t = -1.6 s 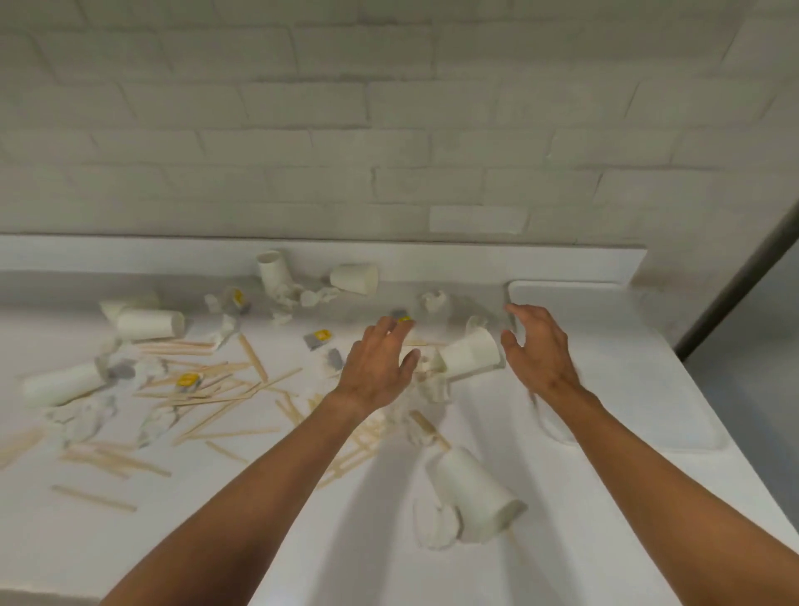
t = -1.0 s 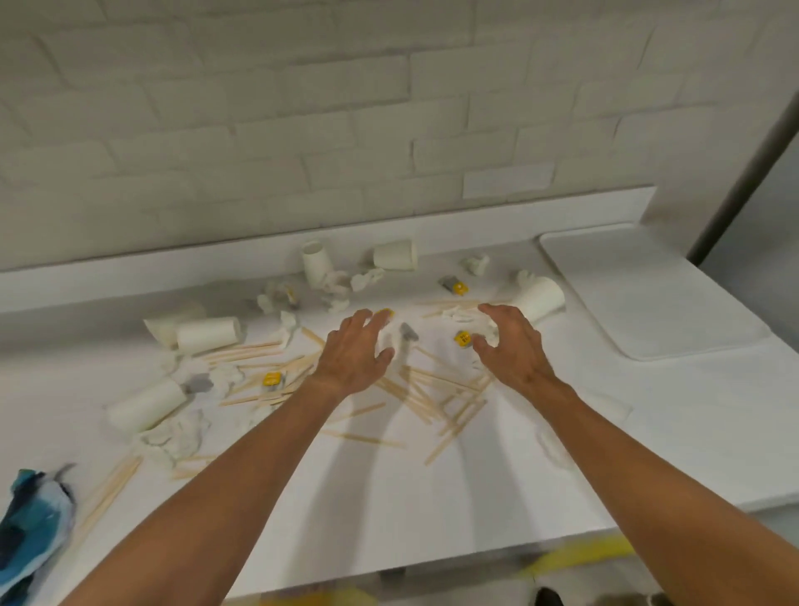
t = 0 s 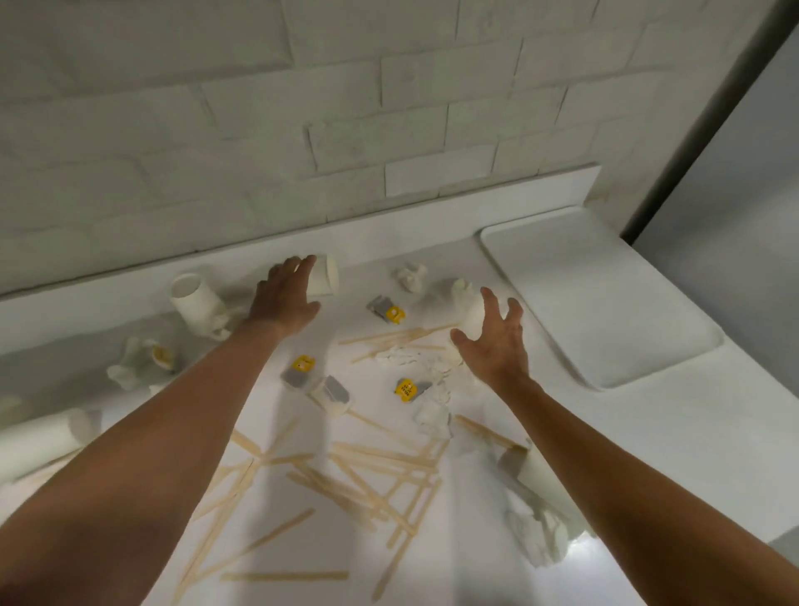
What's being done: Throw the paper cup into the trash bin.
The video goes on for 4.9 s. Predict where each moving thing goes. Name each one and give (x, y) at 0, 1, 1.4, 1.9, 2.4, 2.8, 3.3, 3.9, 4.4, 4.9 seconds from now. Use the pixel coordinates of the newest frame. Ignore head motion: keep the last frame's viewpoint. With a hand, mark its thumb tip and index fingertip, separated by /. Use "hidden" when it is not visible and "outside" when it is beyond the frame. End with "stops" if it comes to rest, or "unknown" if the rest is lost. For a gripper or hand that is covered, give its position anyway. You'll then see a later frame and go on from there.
white paper cup: (320, 275) (354, 288) (447, 344) (717, 412) (778, 596) outside (621, 593) (621, 593) (621, 593) hidden
white paper cup: (476, 315) (482, 307) (569, 362) outside outside outside (622, 594) stops
left hand: (317, 303)/(308, 256) (357, 317)/(331, 273) (455, 399)/(429, 337) (787, 491)/(769, 422) outside outside/(687, 587) outside/(660, 582) outside/(729, 579) outside (585, 532)/(590, 467)
right hand: (456, 330)/(488, 289) (470, 343)/(514, 296) (582, 428)/(619, 392) outside outside outside outside outside outside (699, 556)/(728, 504)

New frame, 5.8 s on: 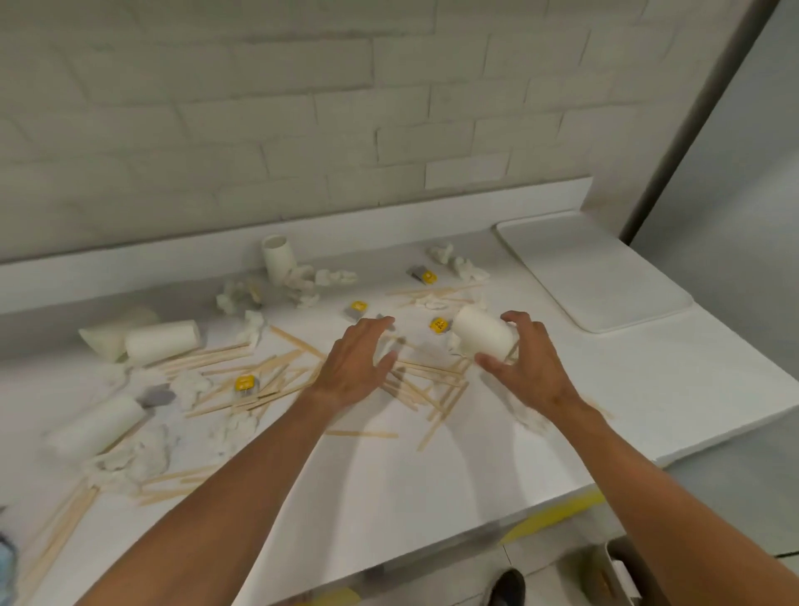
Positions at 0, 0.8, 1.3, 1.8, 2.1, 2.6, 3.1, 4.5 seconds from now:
white paper cup: (484, 334) (382, 281) (381, 275) (389, 278) (448, 304) (712, 364) outside hidden
white paper cup: (278, 259) (282, 255) (278, 252) (296, 244) (376, 266) (576, 328) outside hidden
left hand: (394, 350)/(392, 318) (297, 265)/(279, 240) (287, 258)/(283, 237) (291, 250)/(277, 226) (371, 276)/(357, 253) (578, 333)/(569, 306) outside (688, 551)/(683, 525)
right hand: (479, 357)/(502, 318) (376, 289)/(381, 243) (375, 284)/(376, 244) (384, 289)/(394, 250) (440, 314)/(465, 277) (710, 359)/(760, 352) outside (728, 558)/(747, 560)

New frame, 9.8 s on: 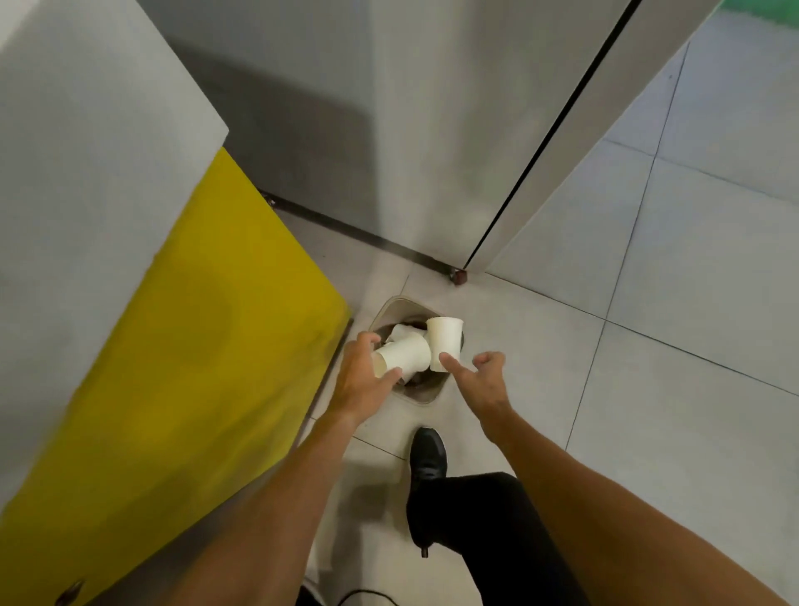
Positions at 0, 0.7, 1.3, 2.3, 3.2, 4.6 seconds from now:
white paper cup: (402, 357) (339, 442) hidden hidden hidden hidden
white paper cup: (444, 342) (426, 372) stops
left hand: (399, 371)/(381, 342) (322, 425)/(300, 355) unknown
right hand: (444, 354)/(473, 357) (394, 400)/(416, 364) unknown

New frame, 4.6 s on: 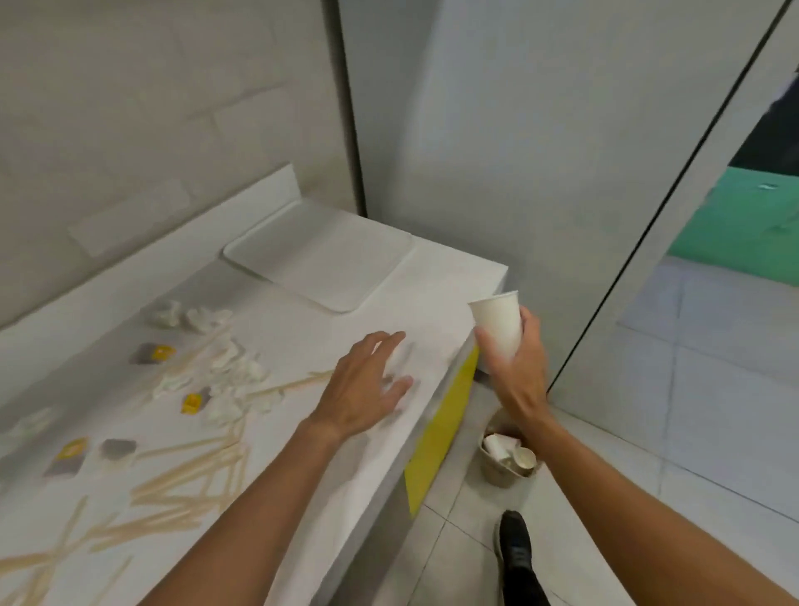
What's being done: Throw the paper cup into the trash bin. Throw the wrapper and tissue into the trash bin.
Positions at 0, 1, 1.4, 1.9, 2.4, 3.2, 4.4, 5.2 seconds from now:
white paper cup: (498, 324) (534, 436) (505, 433) (505, 433) hidden hidden hidden hidden
small packet with yellow tag: (195, 402) (195, 402) (195, 402) (195, 402) (195, 402) (195, 402) (110, 430) (25, 515)
left hand: (410, 374)/(403, 331) (526, 412)/(518, 396) (520, 403)/(513, 385) (507, 395)/(507, 356) (311, 449)/(301, 396) (120, 472)/(107, 444) (101, 443)/(85, 426) (32, 504)/(30, 510)
right hand: (478, 327)/(509, 308) (537, 409)/(554, 400) (541, 403)/(551, 392) (529, 370)/(545, 344) (362, 386)/(365, 346) (205, 400)/(188, 393) (128, 420)/(115, 413) (118, 450)/(109, 448)

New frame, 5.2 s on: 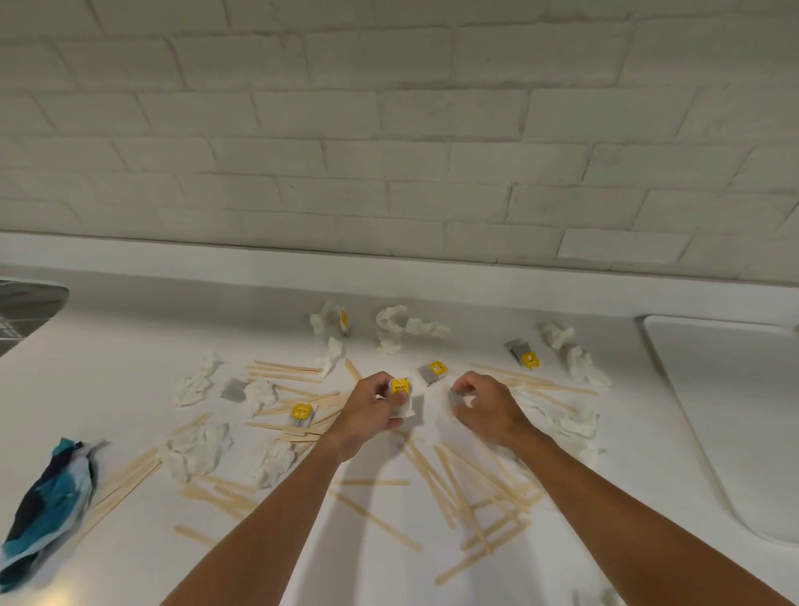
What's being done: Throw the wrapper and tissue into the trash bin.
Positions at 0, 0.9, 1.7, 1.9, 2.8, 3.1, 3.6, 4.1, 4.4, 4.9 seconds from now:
small packet with yellow tag: (399, 392) (406, 391) (390, 374) (393, 372) (436, 363) (435, 357) (516, 421) outside outside outside
small grey-white packet: (461, 396) (421, 385) (397, 383) (400, 381) hidden hidden hidden hidden hidden hidden
small packet with yellow tag: (523, 355) (523, 355) (523, 355) (523, 355) (525, 352) (523, 342) (638, 462) outside outside outside
left hand: (407, 392)/(404, 396) (408, 367)/(426, 381) (398, 377)/(401, 360) (402, 373)/(404, 355) (440, 369)/(437, 370) (440, 365)/(442, 360) (522, 439)/(525, 434) outside outside outside
right hand: (456, 405)/(453, 397) (434, 379)/(426, 374) (429, 376)/(419, 358) (434, 375)/(428, 365) (527, 352)/(527, 354) (514, 350)/(527, 336) (629, 459)/(633, 456) outside outside outside

